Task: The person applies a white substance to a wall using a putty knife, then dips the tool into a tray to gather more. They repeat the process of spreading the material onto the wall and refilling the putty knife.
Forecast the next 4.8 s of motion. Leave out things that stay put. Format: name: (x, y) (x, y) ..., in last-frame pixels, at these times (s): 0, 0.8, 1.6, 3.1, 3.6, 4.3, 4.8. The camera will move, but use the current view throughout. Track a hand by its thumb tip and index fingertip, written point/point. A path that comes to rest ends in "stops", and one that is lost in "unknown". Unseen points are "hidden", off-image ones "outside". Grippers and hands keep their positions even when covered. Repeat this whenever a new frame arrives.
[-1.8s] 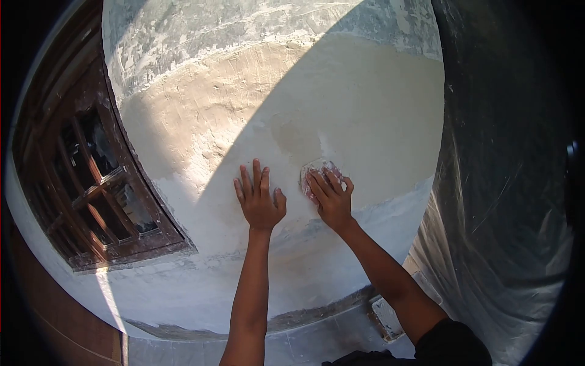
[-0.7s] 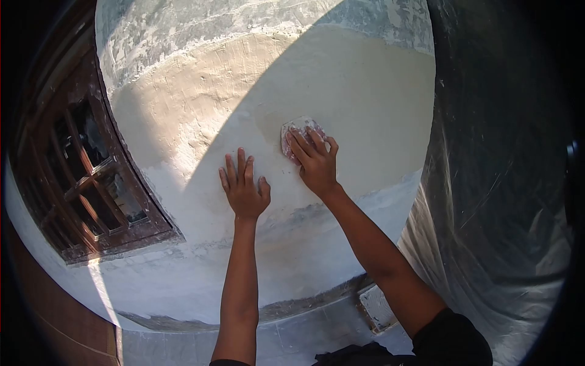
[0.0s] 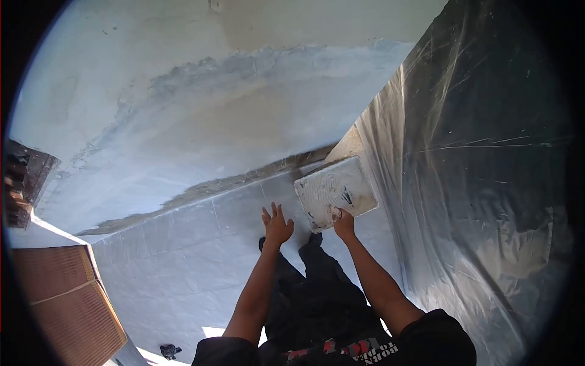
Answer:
red plaster-covered putty knife: (335, 213) (320, 197) (316, 189) (341, 178) (251, 53) outside (151, 8)
left hand: (291, 222)/(278, 206) (305, 212)/(304, 212) (301, 208)/(304, 211) (292, 172)/(281, 160) (143, 93)/(105, 72) (91, 53)/(61, 39) unknown
right hand: (332, 217)/(333, 209) (317, 204)/(317, 193) (314, 196)/(313, 188) (345, 178)/(342, 172) (253, 57)/(252, 39) (162, 8)/outside (158, 27)/(127, 7)

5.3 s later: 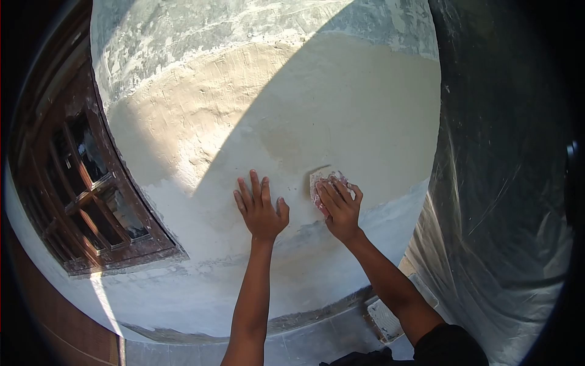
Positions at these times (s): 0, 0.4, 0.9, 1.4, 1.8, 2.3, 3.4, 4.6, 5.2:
red plaster-covered putty knife: (327, 186) (331, 197) (324, 203) (321, 194) (328, 167) (324, 145) (336, 136) (404, 311) (397, 311)
right hand: (325, 197)/(318, 184) (331, 207)/(324, 193) (328, 215)/(318, 201) (321, 210)/(311, 195) (327, 184)/(320, 166) (325, 161)/(316, 140) (337, 156)/(328, 132) (405, 315)/(402, 310) (398, 318)/(396, 311)

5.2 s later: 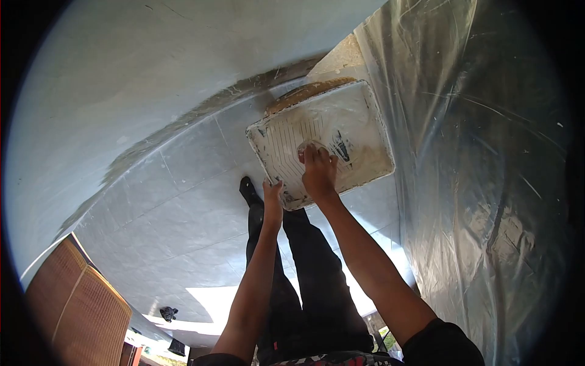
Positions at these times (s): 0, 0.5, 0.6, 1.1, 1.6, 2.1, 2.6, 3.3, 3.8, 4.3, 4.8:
red plaster-covered putty knife: (311, 152) (293, 183) (293, 189) (318, 157) (323, 184) (351, 201) hidden hidden hidden hidden hidden
left hand: (279, 183)/(274, 176) (264, 178)/(272, 173) (264, 175)/(272, 173) (262, 175)/(270, 174) (267, 177)/(268, 172) (208, 196)/(205, 151) unknown
right hand: (310, 169)/(308, 152) (295, 185)/(292, 173) (294, 190)/(291, 179) (317, 167)/(314, 156) (320, 184)/(321, 173) (362, 206)/(356, 188) unknown

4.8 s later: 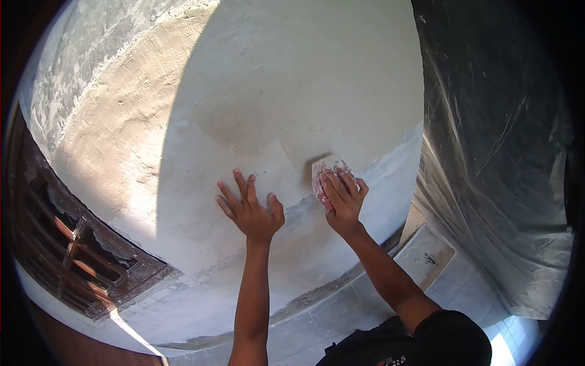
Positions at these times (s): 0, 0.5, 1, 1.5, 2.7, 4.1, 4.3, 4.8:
red plaster-covered putty knife: (331, 178) (331, 191) (328, 200) (322, 206) (311, 166) (338, 215) (377, 278) (421, 271)
left hand: (268, 194)/(249, 176) (268, 195)/(249, 175) (267, 196)/(249, 176) (268, 196)/(250, 177) (268, 196)/(250, 176) (271, 197)/(251, 178) (316, 233)/(296, 218) (400, 294)/(388, 286)
right hand: (329, 193)/(320, 178) (326, 204)/(321, 191) (328, 214)/(321, 199) (323, 221)/(316, 205) (311, 184)/(298, 166) (342, 227)/(329, 216) (379, 280)/(371, 275) (423, 273)/(420, 269)

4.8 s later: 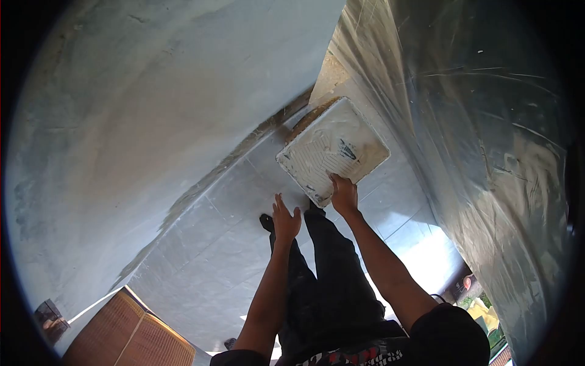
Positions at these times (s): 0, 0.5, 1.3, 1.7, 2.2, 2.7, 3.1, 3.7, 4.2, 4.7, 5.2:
red plaster-covered putty knife: (332, 178) (317, 177) (337, 176) (190, 182) hidden (18, 216) (69, 170) (48, 200) hidden hidden hidden
left hand: (298, 209)/(279, 193) (301, 187)/(300, 187) (289, 196)/(266, 176) (133, 251)/(75, 240) unknown
right hand: (334, 183)/(330, 175) (318, 183)/(316, 171) (341, 175)/(339, 169) (197, 191)/(190, 158) unknown

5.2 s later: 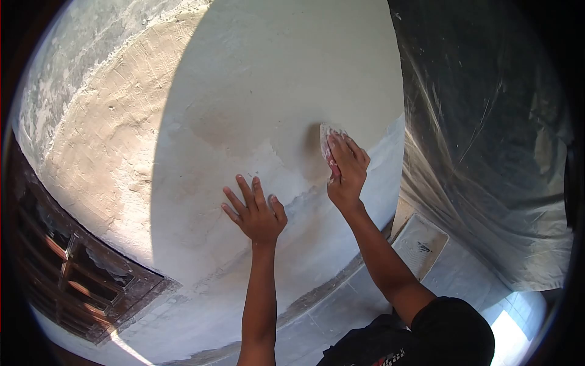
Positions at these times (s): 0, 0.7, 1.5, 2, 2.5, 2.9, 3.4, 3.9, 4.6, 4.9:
red plaster-covered putty knife: (334, 146) (327, 156) (324, 224) (342, 258) (423, 261) (438, 267) (432, 262) (423, 276) (428, 282) (425, 281)
right hand: (336, 162)/(330, 140) (330, 171)/(323, 152) (329, 236)/(320, 226) (347, 261)/(341, 250) (425, 261)/(423, 256) (439, 265)/(438, 263) (436, 264)/(433, 259) (422, 285)/(419, 279) (431, 289)/(424, 283) (425, 290)/(422, 280)

